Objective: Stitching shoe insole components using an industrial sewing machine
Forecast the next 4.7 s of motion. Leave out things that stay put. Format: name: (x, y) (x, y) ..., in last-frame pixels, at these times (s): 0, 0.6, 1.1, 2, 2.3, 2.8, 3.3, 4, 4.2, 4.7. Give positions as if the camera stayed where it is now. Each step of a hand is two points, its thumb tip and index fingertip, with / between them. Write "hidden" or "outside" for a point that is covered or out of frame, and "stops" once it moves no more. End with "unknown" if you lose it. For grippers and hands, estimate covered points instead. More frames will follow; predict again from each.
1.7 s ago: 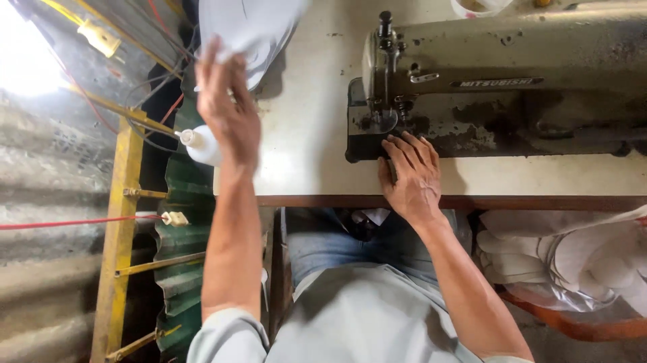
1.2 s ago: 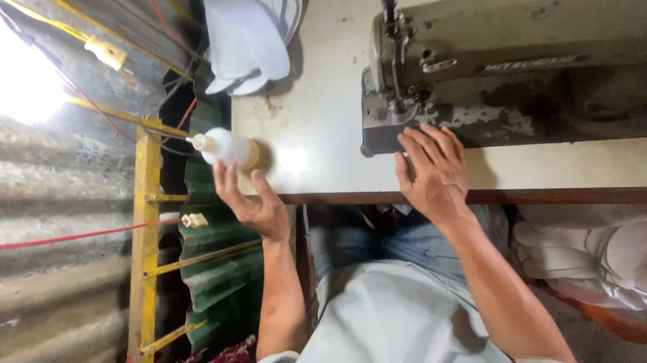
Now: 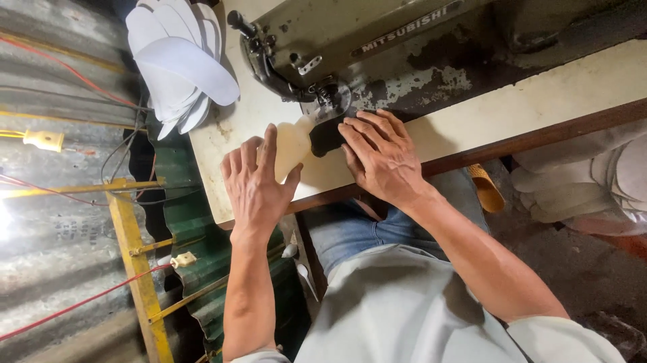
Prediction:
plastic oil squeeze bottle: (290, 144) (295, 138) (304, 141) (296, 125) (296, 129) (222, 166) (191, 172) stops
left hand: (297, 166)/(272, 128) (300, 158)/(281, 118) (310, 164)/(290, 124) (296, 147)/(280, 106) (302, 150)/(280, 110) (250, 175)/(201, 161) (219, 167)/(170, 178) (220, 170)/(172, 183) stops
right hand: (342, 146)/(337, 125) (345, 150)/(340, 129) (344, 150)/(340, 128) (343, 146)/(340, 126) (343, 147)/(340, 128) (338, 144)/(334, 129) (328, 145)/(320, 133) (321, 133)/(312, 113) (311, 136)/(309, 113) (305, 139)/(311, 119)

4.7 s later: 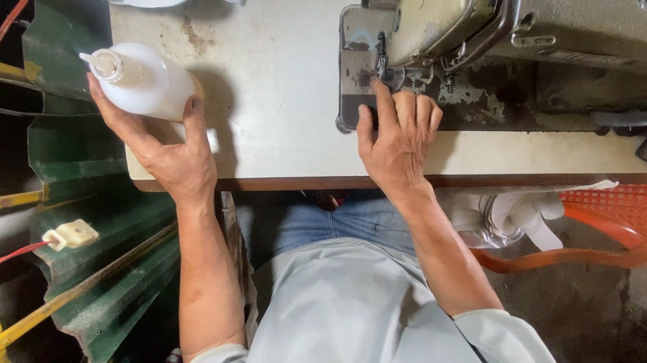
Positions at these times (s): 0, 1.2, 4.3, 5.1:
plastic oil squeeze bottle: (146, 82) (142, 81) (167, 83) (167, 83)
right hand: (365, 107)/(374, 85) (365, 104)/(374, 75) (496, 210)/(492, 210) (490, 213)/(532, 218)

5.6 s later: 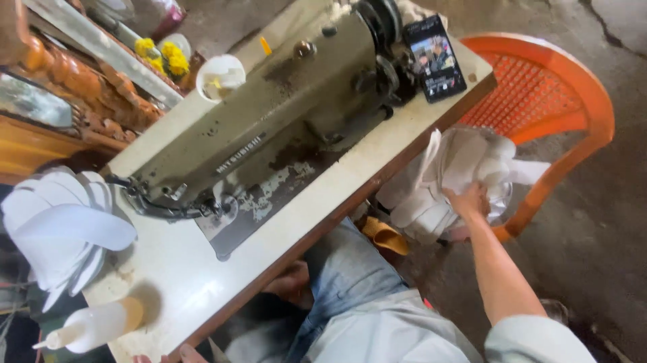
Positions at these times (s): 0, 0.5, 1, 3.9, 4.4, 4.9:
white shoe insole: (461, 166) (471, 161) (430, 169) (250, 257) (246, 254) (239, 250)
right hand: (444, 189)/(476, 183) (473, 173)/(482, 175) (426, 203)/(430, 201) unknown

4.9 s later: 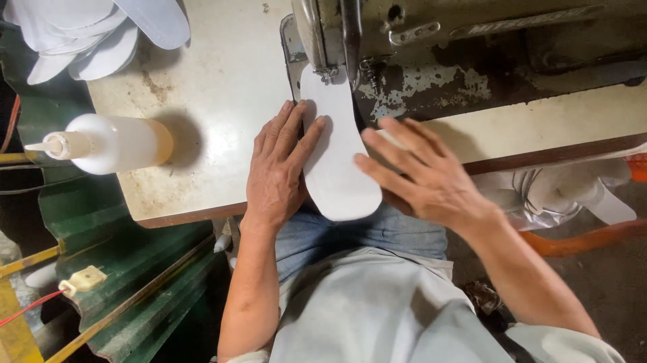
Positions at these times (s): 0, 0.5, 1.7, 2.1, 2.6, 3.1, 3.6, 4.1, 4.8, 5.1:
white shoe insole: (336, 144) (331, 121) (333, 107) (337, 98) (332, 94) (325, 92) (320, 87) (306, 81) (285, 112) (313, 132)
left hand: (307, 153)/(321, 120) (349, 213)/(332, 127) (342, 170)/(322, 103) (338, 160)/(312, 86) (327, 145)/(300, 74) (325, 130)/(303, 64) (322, 113)/(302, 68) (323, 117)/(297, 66) (345, 162)/(312, 110) (348, 174)/(334, 135)
right hand: (392, 170)/(363, 154) (365, 173)/(345, 141) (351, 169)/(354, 122) (350, 155)/(359, 107) (342, 136)/(362, 97) (344, 125)/(360, 89) (351, 122)/(357, 97) (352, 124)/(353, 98) (356, 126)/(353, 102) (359, 124)/(354, 101)

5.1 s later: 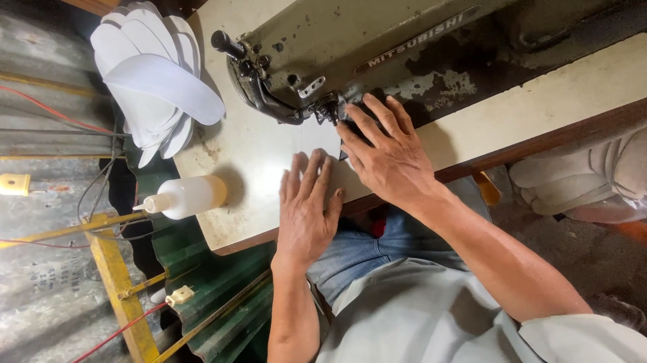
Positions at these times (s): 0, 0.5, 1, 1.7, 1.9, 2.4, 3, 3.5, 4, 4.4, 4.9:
white shoe insole: (308, 161) (327, 162) (327, 156) (324, 141) (324, 136) (321, 130) (318, 128) (313, 122) (304, 118) (265, 140) (330, 157)
left hand: (344, 190)/(329, 160) (353, 201)/(339, 172) (355, 197)/(326, 164) (344, 182)/(309, 132) (345, 176)/(308, 125) (339, 162)/(305, 110) (331, 157)/(306, 111) (326, 141)/(306, 107) (324, 132)/(301, 103) (328, 164)/(302, 129) (374, 201)/(354, 167)

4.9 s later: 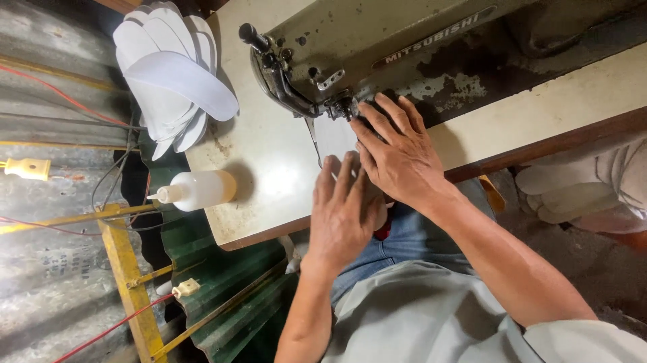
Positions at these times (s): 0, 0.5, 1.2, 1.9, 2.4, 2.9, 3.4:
plastic oil squeeze bottle: (199, 190) (199, 190) (199, 190) (199, 190) (199, 190) (196, 189) (187, 215)
white shoe insole: (341, 153) (347, 155) (342, 151) (339, 143) (336, 136) (330, 131) (329, 127)
left hand: (382, 197)/(364, 164) (397, 205)/(379, 173) (381, 198)/(342, 152) (368, 180)/(317, 130) (251, 202)/(226, 202) (224, 186)/(158, 205) (214, 215)/(164, 235)
right hand: (356, 143)/(351, 124) (361, 139)/(354, 121) (359, 141)/(353, 123) (360, 147)/(358, 124) (346, 159)/(354, 129) (344, 150)/(350, 122) (346, 146)/(350, 119)

